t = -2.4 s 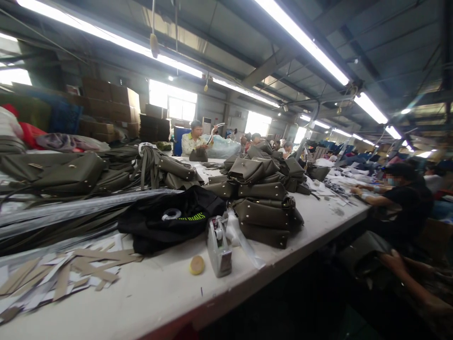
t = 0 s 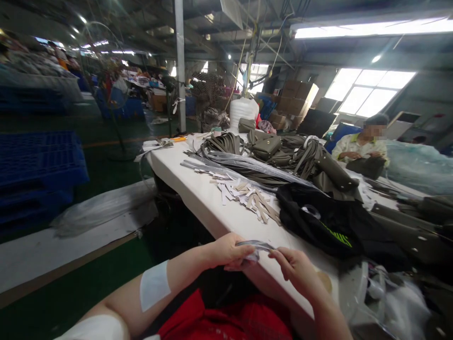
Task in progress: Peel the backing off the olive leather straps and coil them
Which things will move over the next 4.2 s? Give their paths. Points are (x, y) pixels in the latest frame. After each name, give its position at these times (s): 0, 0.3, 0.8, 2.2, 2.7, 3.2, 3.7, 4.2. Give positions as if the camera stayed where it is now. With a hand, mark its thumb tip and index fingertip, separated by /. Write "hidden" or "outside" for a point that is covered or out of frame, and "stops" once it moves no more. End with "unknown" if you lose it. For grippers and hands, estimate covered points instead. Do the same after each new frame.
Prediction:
olive strap in translucent film: (253, 248) (252, 249) (252, 317) (234, 325) (234, 322) (235, 326) (238, 333) (239, 329)
short white paper strip: hidden hidden hidden (270, 224) (266, 328) (247, 308) (249, 312) (250, 307)
left hand: (257, 248)/(250, 266) (252, 238)/(260, 249) (264, 296)/(271, 296) (244, 300)/(246, 309) (247, 290)/(248, 306) (249, 300)/(249, 313) (251, 311)/(250, 321) (250, 308)/(246, 306)
right hand: (271, 251)/(272, 267) (253, 259)/(244, 259) (248, 317)/(251, 317) (276, 232)/(272, 230) (277, 318)/(287, 336) (251, 305)/(255, 316) (247, 299)/(245, 317) (252, 302)/(250, 315)

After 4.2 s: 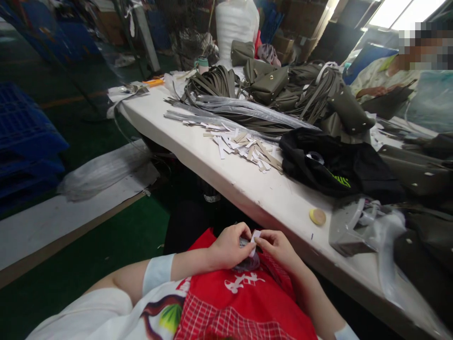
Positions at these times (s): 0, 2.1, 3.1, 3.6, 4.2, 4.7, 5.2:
olive strap in translucent film: (245, 257) (254, 229) (259, 223) (263, 227) (327, 186) (333, 164) (333, 164)
short white paper strip: (254, 242) (269, 230) (267, 221) (276, 242) hidden hidden hidden
left hand: (254, 243)/(250, 241) (274, 226)/(267, 225) (271, 219)/(268, 218) (272, 246)/(285, 237) (259, 217)/(263, 205) (247, 168)/(245, 175) (244, 171)/(243, 175)
right hand: (256, 239)/(254, 247) (350, 250)/(342, 256) (270, 230)/(264, 239) (269, 231)/(263, 232) (336, 189)/(331, 183) (284, 164)/(283, 153) (268, 139)/(266, 140)

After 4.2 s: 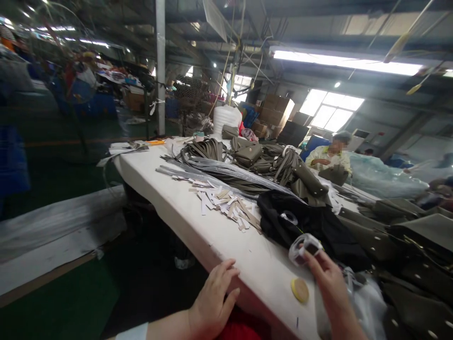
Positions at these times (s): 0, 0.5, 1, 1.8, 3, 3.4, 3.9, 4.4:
olive strap in translucent film: (305, 249) (304, 225) stops
olive strap in translucent film: hidden hidden (225, 188) (206, 216) (186, 305) (196, 301) (200, 316) (196, 315)
left hand: (235, 293)/(239, 275) (226, 228)/(224, 235) (224, 230)/(223, 234) (214, 216)/(226, 224) (193, 304)/(191, 322) (191, 300)/(187, 323) (195, 307)/(184, 332) (194, 309)/(188, 336)
right hand: (304, 255)/(301, 248) (260, 225)/(258, 214) (248, 198)/(247, 198) (235, 250)/(231, 255) (205, 262)/(198, 265) (215, 281)/(214, 297) (209, 312)/(203, 309) (201, 316)/(200, 322)

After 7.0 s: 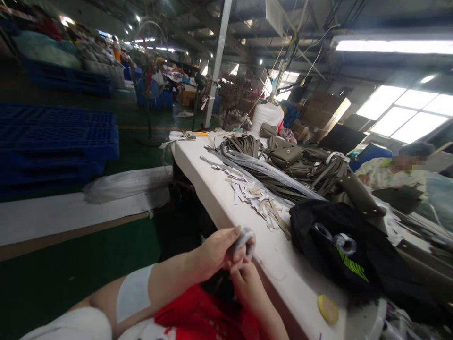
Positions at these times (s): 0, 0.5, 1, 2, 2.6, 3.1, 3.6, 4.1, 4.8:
olive strap in translucent film: (243, 244) (245, 252) (232, 231) (244, 271) (242, 266) (223, 312) (220, 312) stops
short white paper strip: hidden hidden hidden hidden hidden hidden hidden (244, 271) (228, 297)
left hand: (239, 225)/(251, 245) (244, 248)/(232, 264) (236, 223)/(242, 228) (245, 240)/(249, 243) (245, 245)/(249, 249) (240, 293)/(240, 305) (234, 289)/(235, 302) (237, 280)/(235, 298) (235, 282)/(231, 297)
right hand: (228, 266)/(223, 271) (263, 256)/(262, 251) (223, 278)/(216, 285) (245, 269)/(246, 270) (247, 270)/(242, 269) (249, 274)/(246, 274) unknown

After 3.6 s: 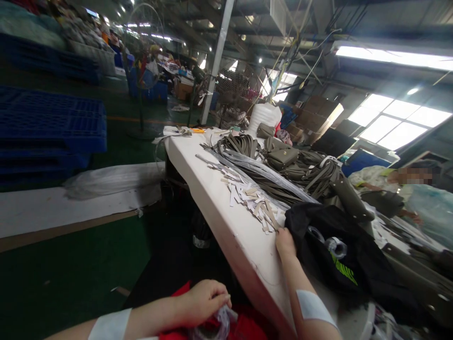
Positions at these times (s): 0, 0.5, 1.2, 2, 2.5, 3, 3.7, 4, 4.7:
olive strap in translucent film: (214, 324) (212, 327) (208, 328) (215, 328) (216, 330) (216, 332) (230, 315) (230, 322) (240, 297)
short white paper strip: hidden (241, 280) (223, 307) (233, 299) (234, 299) (235, 310) (253, 315) (253, 317) (250, 301)
left hand: (230, 299)/(230, 311) (233, 289)/(229, 306) (230, 290)/(225, 306) (233, 301)/(229, 310) (232, 301)/(229, 300) (235, 315)/(231, 307) (267, 306)/(255, 311) (267, 306)/(255, 312) (254, 290)/(250, 285)

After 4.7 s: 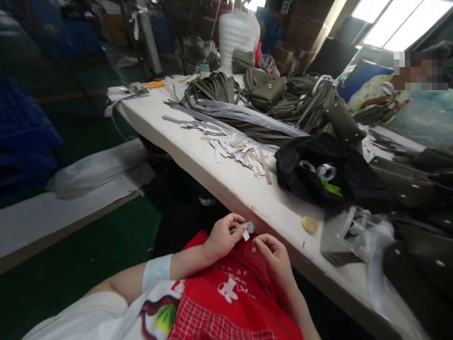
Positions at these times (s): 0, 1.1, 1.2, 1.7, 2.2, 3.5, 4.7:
olive strap in translucent film: (243, 230) (249, 218) (272, 209) (324, 173) stops
olive strap in translucent film: hidden hidden hidden hidden (264, 123) (239, 190) (198, 219)
left hand: (247, 226)/(245, 223) (245, 232)/(251, 222) (245, 231)/(248, 215) (239, 183)/(241, 187) (231, 169)/(229, 176) (219, 181)/(241, 180) (208, 199)/(207, 207)
right hand: (256, 240)/(255, 248) (252, 231)/(247, 217) (272, 214)/(271, 202) (303, 166)/(303, 164) (266, 129)/(268, 125) unknown

